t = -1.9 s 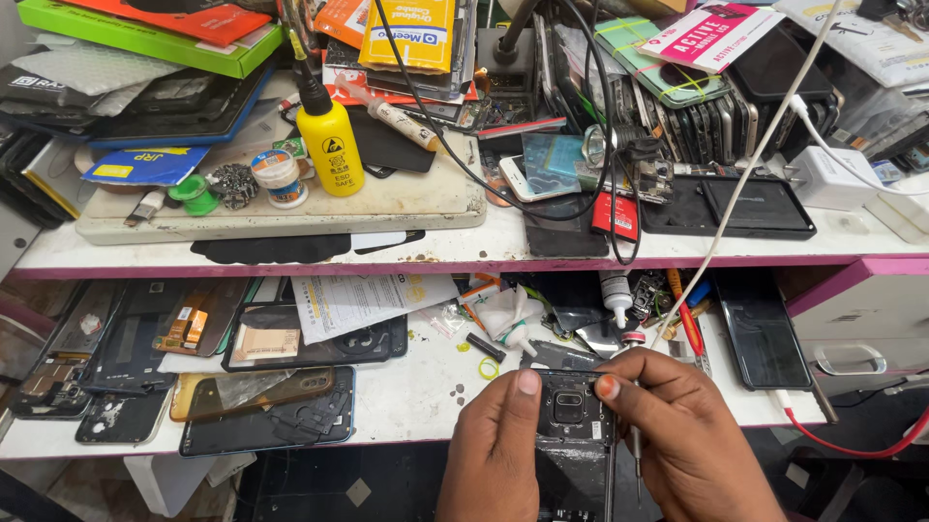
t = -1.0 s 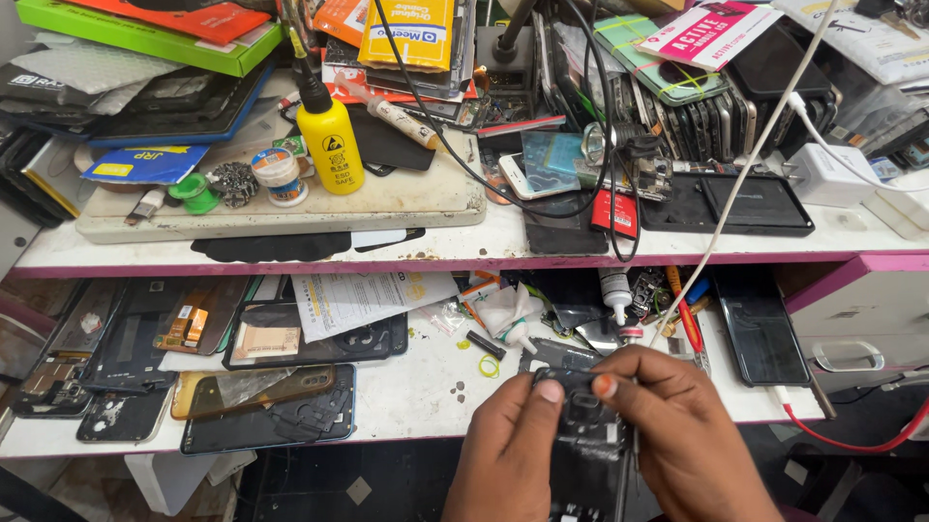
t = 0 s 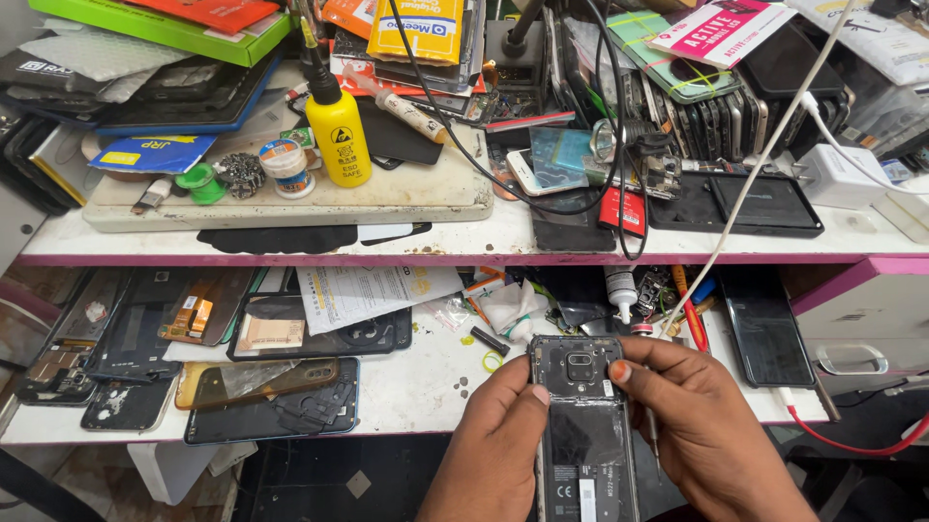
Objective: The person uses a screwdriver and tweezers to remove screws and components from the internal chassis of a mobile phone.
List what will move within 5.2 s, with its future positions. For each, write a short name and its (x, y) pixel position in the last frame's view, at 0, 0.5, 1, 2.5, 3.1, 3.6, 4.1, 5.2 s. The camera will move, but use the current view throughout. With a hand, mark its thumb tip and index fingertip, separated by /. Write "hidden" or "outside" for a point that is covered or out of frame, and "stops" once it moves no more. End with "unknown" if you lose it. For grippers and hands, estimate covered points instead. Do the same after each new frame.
black smartphone with exposed internals: (585, 442) (577, 439) (589, 432) (580, 442) (513, 394) (519, 407) (518, 410) (499, 389)
silver precision screwdriver with red cap: (650, 406) (652, 413) (654, 410) (628, 413) (704, 408) hidden hidden (659, 357)
left hand: (544, 389)/(575, 364) (539, 386)/(567, 365) (526, 386)/(564, 353) (545, 392)/(573, 362) (482, 354)/(490, 333) (484, 370)/(489, 346) (481, 366)/(493, 351) (468, 354)/(461, 319)
right hand: (620, 372)/(599, 355) (614, 397)/(595, 356) (622, 382)/(607, 346) (591, 393)/(571, 362) (668, 390)/(654, 323) unknown

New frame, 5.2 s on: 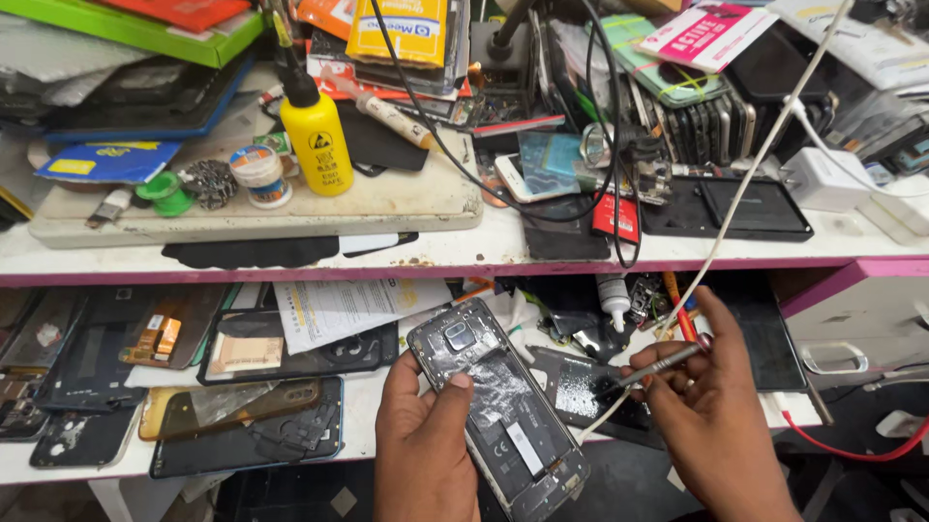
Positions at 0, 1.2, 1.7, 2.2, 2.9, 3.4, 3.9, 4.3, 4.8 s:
black smartphone with exposed internals: (496, 409) (526, 425) (557, 439) (555, 432) (559, 433) (568, 432) (563, 432) (561, 435) (556, 435)
silver precision screwdriver with red cap: (656, 367) (679, 358) (673, 378) (665, 383) (654, 388) (691, 374) (665, 378) (667, 376) (645, 378)
left hand: (463, 373)/(453, 333) (518, 407)/(486, 343) (575, 425)/(569, 400) (572, 423)/(569, 410) (581, 431)/(574, 411) (586, 440)/(579, 421) (586, 445)/(582, 425) (583, 439)/(578, 419) (572, 428)/(574, 416)
right hand: (652, 383)/(700, 297) (675, 371)/(708, 302) (664, 394)/(715, 304) (662, 400)/(710, 308) (646, 407)/(694, 312) (681, 385)/(756, 308) (637, 391)/(688, 324) (652, 381)/(674, 355) (638, 383)/(654, 357)

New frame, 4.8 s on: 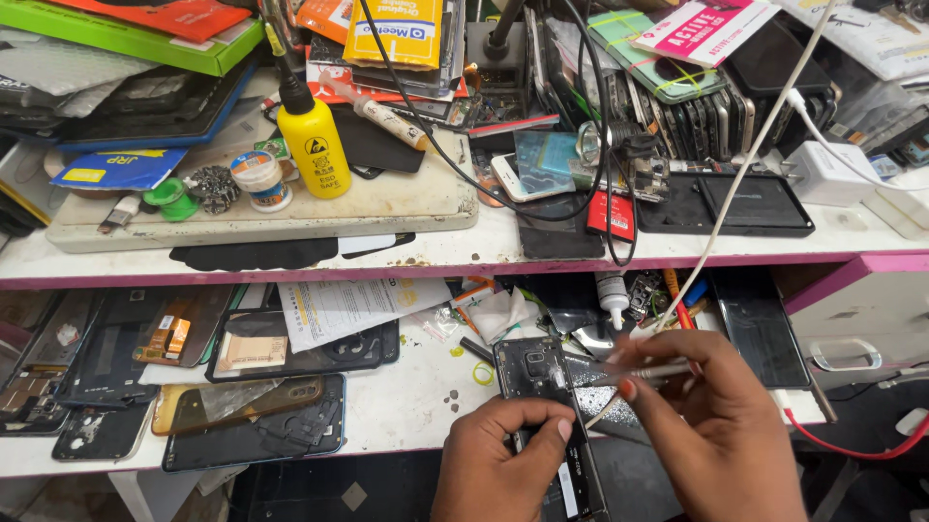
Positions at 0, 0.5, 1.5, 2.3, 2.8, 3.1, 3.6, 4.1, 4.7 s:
black smartphone with exposed internals: (550, 434) (545, 434) (547, 424) (557, 427) (572, 431) (571, 434) (573, 438) (567, 439) (566, 444)
silver precision screwdriver with red cap: (639, 376) (629, 374) (656, 381) (649, 384) (633, 391) (629, 397) (620, 395) (617, 395) (611, 392)
left hand: (565, 427)/(568, 415) (558, 422)/(564, 413) (557, 415)/(558, 398) (569, 429)/(571, 393) (579, 453)/(594, 432) (576, 458)/(596, 440) stops
right hand: (631, 381)/(647, 354) (622, 384)/(636, 340) (650, 370)/(690, 322) (635, 393)/(703, 313) (618, 401)/(683, 326) (615, 407)/(674, 330) (607, 412)/(638, 350) (612, 397)/(623, 372) (609, 398)/(624, 381)

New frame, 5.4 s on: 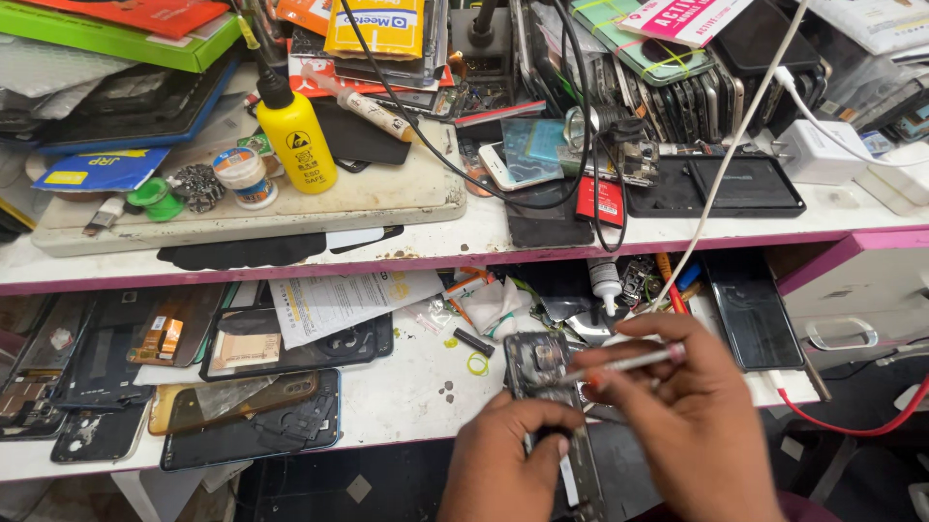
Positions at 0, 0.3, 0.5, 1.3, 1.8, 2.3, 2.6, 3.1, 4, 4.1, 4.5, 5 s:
black smartphone with exposed internals: (556, 431) (482, 393) (471, 391) (493, 405) (539, 424) (535, 419) (538, 421) (537, 419) (535, 420) (535, 420) (541, 422) (552, 427)
silver precision screwdriver with red cap: (610, 367) (655, 362) (645, 362) (648, 350) (643, 362) (642, 366) (643, 366) (646, 371) (639, 373) (639, 373) (655, 367) (632, 366)
left hand: (558, 447)/(573, 418) (495, 395)/(499, 371) (485, 385)/(491, 357) (508, 394)/(509, 374) (560, 415)/(559, 386) (553, 409)/(553, 393) (556, 412)/(556, 397) (557, 413)/(557, 400) (557, 414)/(557, 399) (557, 414)/(556, 398) (563, 422)/(561, 410) (577, 439)/(575, 423)
right hand: (610, 372)/(626, 330) (634, 358)/(645, 323) (625, 362)/(640, 330) (636, 349)/(647, 316) (646, 353)/(653, 314) (644, 358)/(653, 316) (644, 356)/(654, 316) (643, 366)/(659, 317) (638, 370)/(652, 319) (637, 370)/(651, 320) (648, 367)/(676, 317) (624, 370)/(646, 320)

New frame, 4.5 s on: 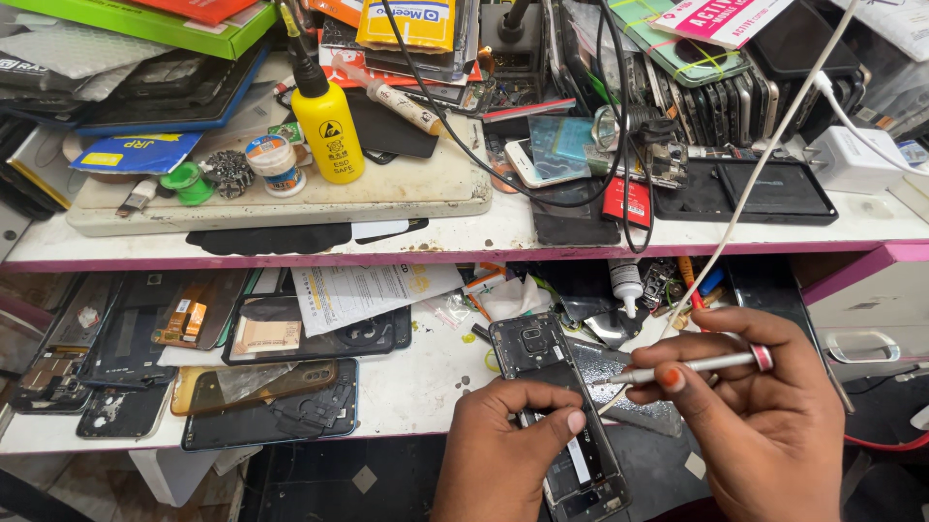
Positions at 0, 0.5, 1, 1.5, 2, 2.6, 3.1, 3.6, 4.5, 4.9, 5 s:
black smartphone with exposed internals: (559, 419) (570, 425) (572, 432) (572, 435) (570, 428) (558, 403) (559, 404) (559, 410) (604, 451) (598, 454) (593, 456)
silver precision screwdriver with red cap: (679, 368) (655, 367) (653, 370) (645, 372) (647, 372) (676, 368) (671, 369) (690, 363) (680, 351) (679, 355) (672, 363)
left hand: (581, 420)/(579, 408) (595, 437)/(593, 422) (604, 447)/(600, 430) (607, 456)/(598, 440) (599, 446)/(592, 432) (582, 414)/(570, 395) (582, 412)/(573, 398) (583, 409)/(573, 382) (572, 396)/(586, 378) (569, 402)/(578, 386) (565, 403)/(573, 387)
right hand: (672, 369)/(703, 319) (647, 370)/(671, 321) (639, 379)/(651, 338) (637, 374)/(653, 346) (632, 377)/(653, 338) (676, 363)/(725, 302) (668, 365)/(718, 304) (687, 363)/(742, 300) (679, 350)/(741, 295) (666, 354)/(735, 300) (653, 368)/(719, 306)

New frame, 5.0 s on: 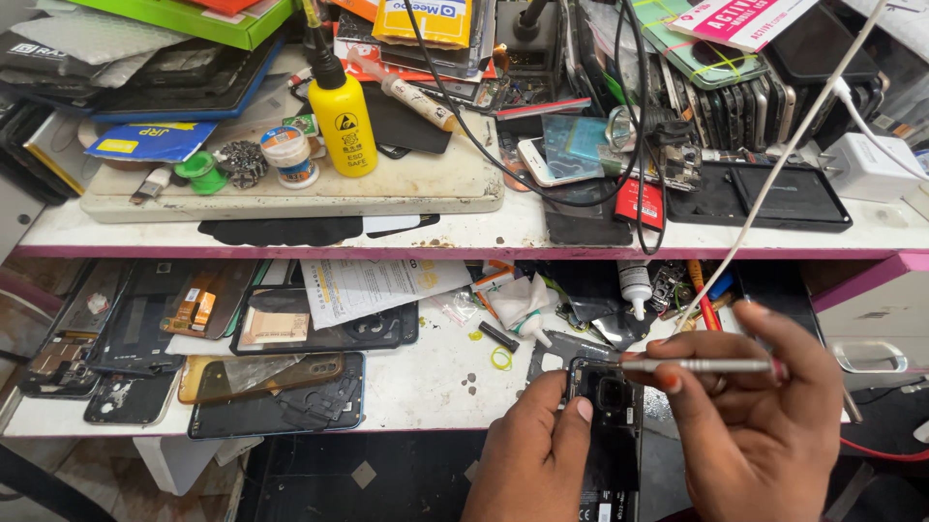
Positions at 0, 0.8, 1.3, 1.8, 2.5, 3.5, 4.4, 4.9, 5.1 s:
black smartphone with exposed internals: (607, 455) (607, 465) (601, 463) (604, 465) (523, 426) (475, 400) (539, 435) (529, 424) (528, 424)
silver precision screwdriver with red cap: (694, 365) (678, 369) (668, 365) (669, 366) (652, 350) (621, 352) (649, 361) stops
left hand: (580, 401)/(587, 386) (584, 417)/(579, 397) (582, 419)/(580, 394) (583, 423)/(584, 402) (495, 354)/(482, 340) (443, 340)/(426, 304) (564, 397)/(560, 368) (557, 391)/(555, 379) (558, 392)/(553, 374)
right hand: (673, 370)/(746, 309) (657, 372)/(690, 342) (662, 368)/(689, 343) (651, 365)/(676, 343) (652, 351)/(666, 322) (620, 362)/(627, 331) (654, 362)/(671, 323) stops

